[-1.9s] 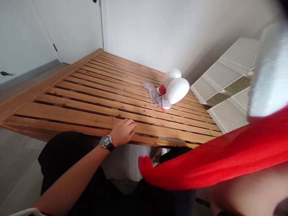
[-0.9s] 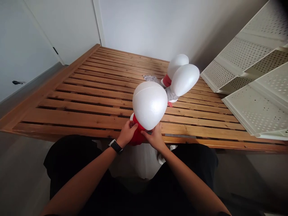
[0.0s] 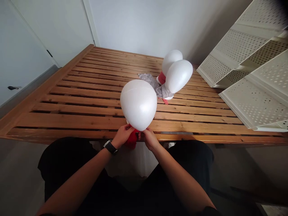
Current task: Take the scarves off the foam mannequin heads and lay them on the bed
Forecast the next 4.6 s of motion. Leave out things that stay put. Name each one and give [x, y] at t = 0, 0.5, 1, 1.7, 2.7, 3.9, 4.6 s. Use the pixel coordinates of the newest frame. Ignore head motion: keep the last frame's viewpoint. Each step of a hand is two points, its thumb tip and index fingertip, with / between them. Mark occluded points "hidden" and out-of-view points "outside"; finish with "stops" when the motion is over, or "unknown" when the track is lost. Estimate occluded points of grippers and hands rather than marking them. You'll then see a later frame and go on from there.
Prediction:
bright red scarf: [132, 137] [131, 138] [133, 139] [131, 139] [133, 134] [139, 133] [139, 137]
left hand: [137, 126]/[136, 130] [138, 127]/[135, 130] [138, 125]/[132, 124] [137, 123]/[134, 121] unknown
right hand: [138, 129]/[140, 131] [138, 129]/[137, 134] [136, 127]/[134, 136] [141, 129]/[137, 133] [141, 129]/[144, 135] [157, 132]/[156, 142] [146, 135]/[148, 140]

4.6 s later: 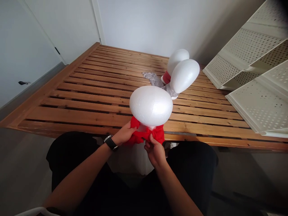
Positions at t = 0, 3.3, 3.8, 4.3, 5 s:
white foam mannequin head: [151, 107] [106, 61] stops
bright red scarf: [142, 136] [148, 98] stops
left hand: [139, 128]/[142, 123] [111, 79]/[105, 74] [117, 109]/[115, 102] [130, 126]/[134, 122] [132, 126]/[136, 120]
right hand: [149, 133]/[151, 138] [145, 140]/[139, 128] [164, 113]/[163, 113] unknown

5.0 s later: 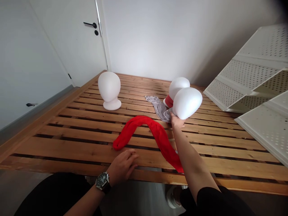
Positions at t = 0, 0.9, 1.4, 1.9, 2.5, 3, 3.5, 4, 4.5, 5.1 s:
white foam mannequin head: [186, 104] [198, 124] [221, 163] [191, 163] [162, 163] stops
gray scarf: [161, 109] [162, 149] [163, 204] [147, 186] [146, 191] [144, 193] [150, 198] [147, 200] [144, 194] [143, 176]
left hand: [135, 164]/[139, 156] [135, 174]/[141, 168] [133, 172]/[138, 165] [139, 171]/[140, 167] [145, 169]/[142, 178] unknown

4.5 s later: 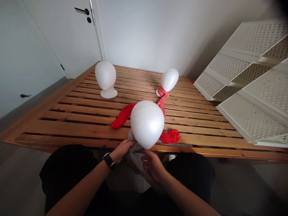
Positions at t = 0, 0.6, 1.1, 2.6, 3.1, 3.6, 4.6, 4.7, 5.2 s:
white foam mannequin head: [147, 124] [147, 124] [147, 124] [147, 124] [145, 126] [88, 90] [96, 91] stops
gray scarf: [136, 155] [136, 145] [140, 149] [145, 95] [147, 115] stops
left hand: [137, 142]/[139, 144] [131, 140]/[133, 143] [135, 143]/[134, 148] [123, 109]/[121, 110] [142, 151]/[134, 135] [107, 111]/[98, 106] [106, 114]/[93, 112] [110, 118]/[98, 115] [140, 144]/[146, 130]
right hand: [145, 146]/[142, 151] [157, 138]/[160, 144] [136, 152]/[128, 161] unknown

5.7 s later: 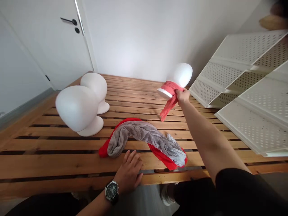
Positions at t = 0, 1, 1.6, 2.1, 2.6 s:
white foam mannequin head: [179, 78] [150, 191] outside stops
coral pink scarf: [171, 94] [143, 200] [143, 207] [134, 194] [141, 213]
left hand: [142, 174]/[143, 163] [137, 183]/[138, 182] [150, 189]/[147, 182] [131, 179]/[132, 183] [139, 187]/[138, 195]
right hand: [175, 90]/[176, 89] [144, 181]/[146, 170] [142, 183]/[142, 178] [155, 172]/[155, 172] [153, 183]/[149, 187]

